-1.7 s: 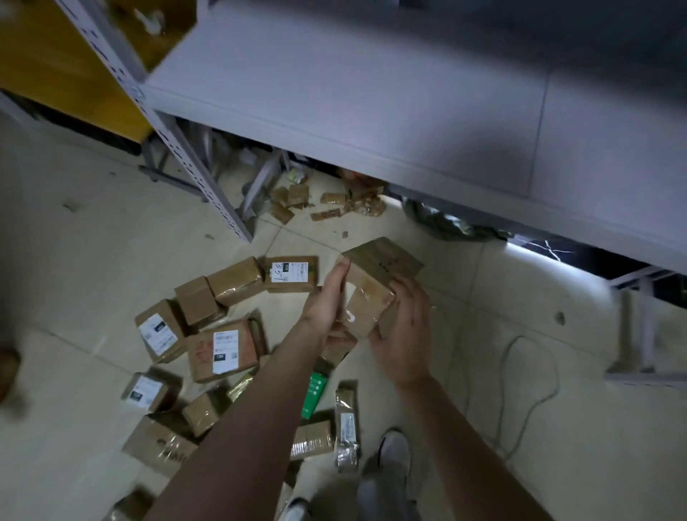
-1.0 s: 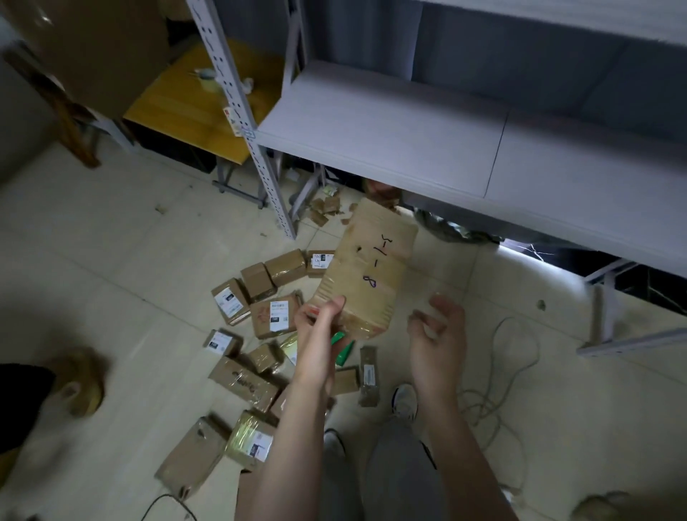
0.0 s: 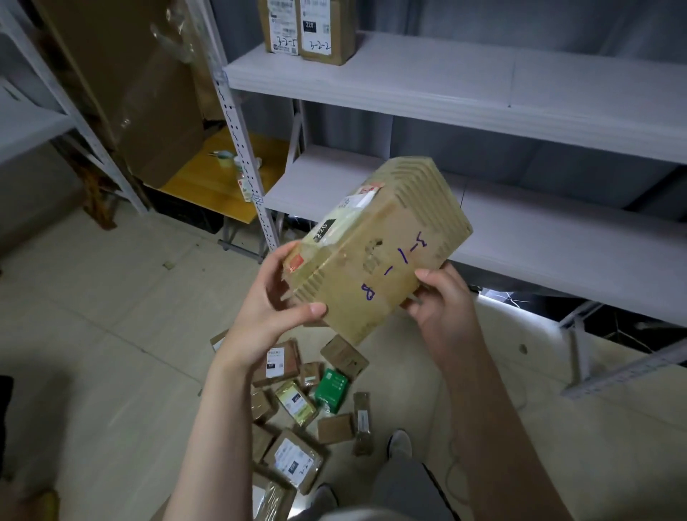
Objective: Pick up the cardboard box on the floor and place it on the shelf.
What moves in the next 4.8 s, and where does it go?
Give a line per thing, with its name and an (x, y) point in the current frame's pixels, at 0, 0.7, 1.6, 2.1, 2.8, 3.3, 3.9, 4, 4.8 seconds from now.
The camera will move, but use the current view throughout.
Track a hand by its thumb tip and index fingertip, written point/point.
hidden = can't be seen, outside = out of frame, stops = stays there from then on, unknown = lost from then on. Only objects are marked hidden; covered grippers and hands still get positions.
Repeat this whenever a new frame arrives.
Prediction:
tan cardboard box marked 3-1-8: (378, 249) (351, 222) (365, 225) (352, 260) (338, 281) (313, 271) (286, 233) (261, 241) (288, 279)
left hand: (327, 311)/(309, 250) (310, 283)/(283, 197) (311, 279)/(236, 217) (276, 241)/(276, 240) (274, 335)/(268, 234) (216, 252)/(256, 254) (251, 254)/(265, 269) (273, 256)/(283, 271) (238, 304)/(237, 253)
right hand: (415, 275)/(407, 249) (412, 223)/(401, 223) (411, 212)/(394, 224) (403, 251)/(377, 261) (397, 259)/(382, 256) (372, 309)/(399, 230) (300, 309)/(363, 240) (278, 321)/(342, 247) (337, 263)/(339, 242)

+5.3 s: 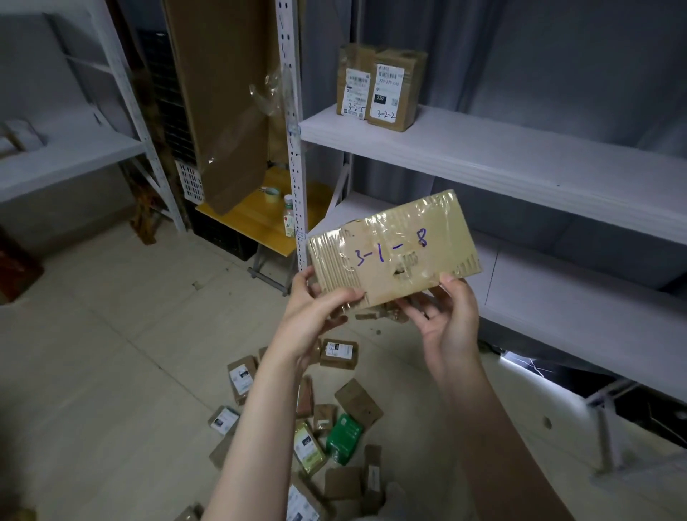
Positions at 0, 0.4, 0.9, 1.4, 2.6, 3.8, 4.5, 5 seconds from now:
tan cardboard box marked 3-1-8: (393, 251) (422, 204) (480, 130) (492, 118) (452, 109) (462, 101) outside outside
left hand: (369, 294)/(326, 265) (385, 235)/(346, 205) (451, 150)/(417, 129) (455, 133)/(440, 113) (427, 132)/(406, 122) (424, 92)/(410, 99) outside outside
right hand: (438, 279)/(440, 264) (472, 228)/(463, 218) (511, 154)/(504, 147) (500, 139)/(517, 136) (459, 145)/(474, 130) (469, 119)/(485, 99) outside outside

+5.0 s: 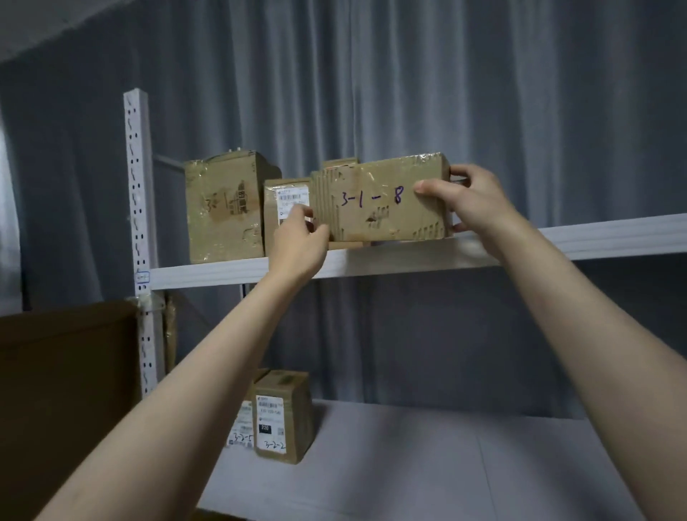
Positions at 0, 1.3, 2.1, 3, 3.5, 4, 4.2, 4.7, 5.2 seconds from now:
tan cardboard box marked 3-1-8: (380, 200) (408, 219) (409, 222) hidden hidden hidden hidden hidden hidden
left hand: (322, 224)/(321, 217) (372, 236)/(372, 235) (349, 245)/(345, 233) outside/(218, 518) outside outside outside outside outside
right hand: (410, 179)/(428, 171) (435, 233)/(445, 227) (398, 243)/(404, 248) outside outside outside outside outside outside

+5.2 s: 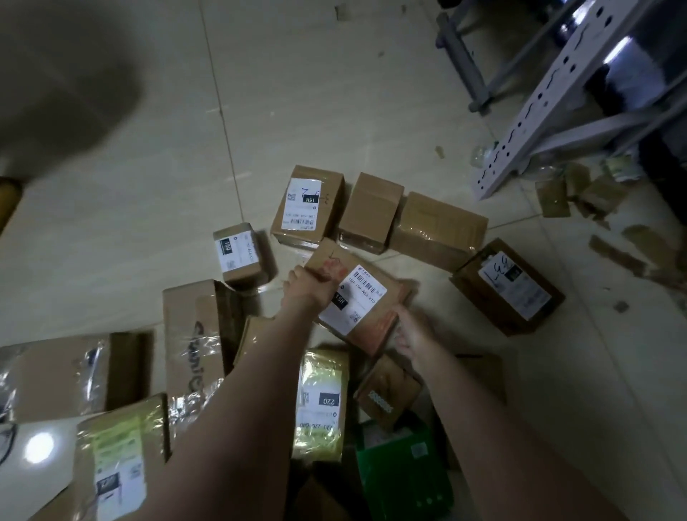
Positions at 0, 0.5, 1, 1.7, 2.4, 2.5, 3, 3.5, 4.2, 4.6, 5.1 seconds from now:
cardboard box with red print and white label: (352, 297) (397, 257) hidden hidden hidden hidden hidden hidden hidden hidden hidden
left hand: (348, 273)/(306, 276) (363, 211)/(336, 203) unknown
right hand: (393, 304)/(391, 315) (436, 286)/(416, 301) unknown

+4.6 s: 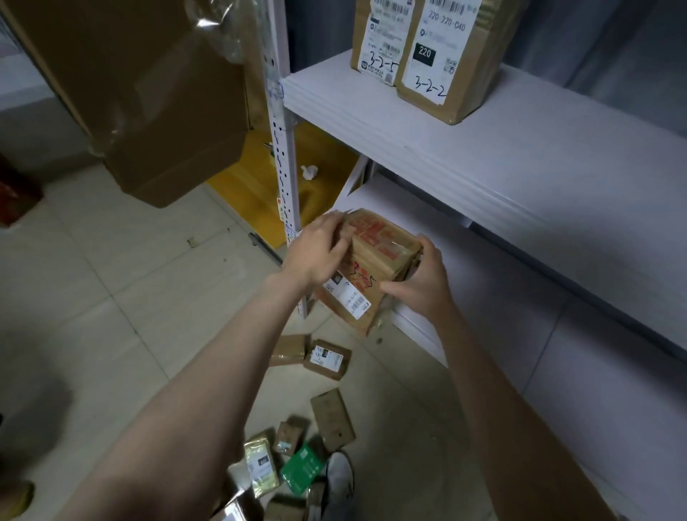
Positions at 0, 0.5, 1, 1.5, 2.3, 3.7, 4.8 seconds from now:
cardboard box with red print and white label: (365, 269) (366, 221) (359, 199) (358, 195) (352, 204) stops
green box marked 3-2-14: (303, 468) (303, 468) (303, 468) (303, 468) (303, 468) (303, 468) (314, 427)
left hand: (352, 231)/(344, 220) (318, 218)/(315, 203) (302, 220)/(297, 206) (305, 231)/(293, 211) (262, 341)/(258, 328) (271, 449)/(271, 454) (278, 441)/(277, 452)
right hand: (382, 283)/(415, 234) (359, 232)/(396, 200) (361, 213)/(376, 188) (358, 211)/(383, 184) (298, 309)/(335, 278) (285, 468)/(310, 431) (300, 476)/(328, 426)

